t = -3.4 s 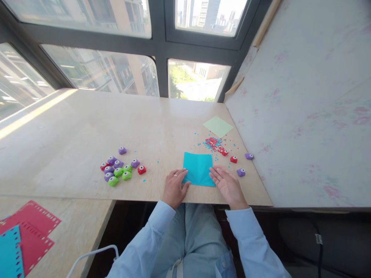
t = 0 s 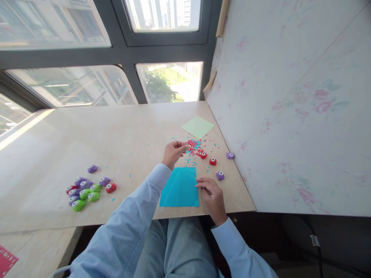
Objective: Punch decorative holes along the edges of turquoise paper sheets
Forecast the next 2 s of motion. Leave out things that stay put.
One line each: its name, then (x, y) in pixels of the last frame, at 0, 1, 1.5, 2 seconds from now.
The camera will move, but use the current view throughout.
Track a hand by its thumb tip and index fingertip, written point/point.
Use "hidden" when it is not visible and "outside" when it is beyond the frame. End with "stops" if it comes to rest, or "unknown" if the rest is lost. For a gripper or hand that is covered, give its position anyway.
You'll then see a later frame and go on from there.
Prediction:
left hand: (191, 146)/(186, 147) (172, 178)/(173, 172) (168, 191)/(172, 186) (169, 195)/(173, 188)
right hand: (201, 185)/(195, 187) (202, 186)/(195, 190) (214, 186)/(213, 183) unknown

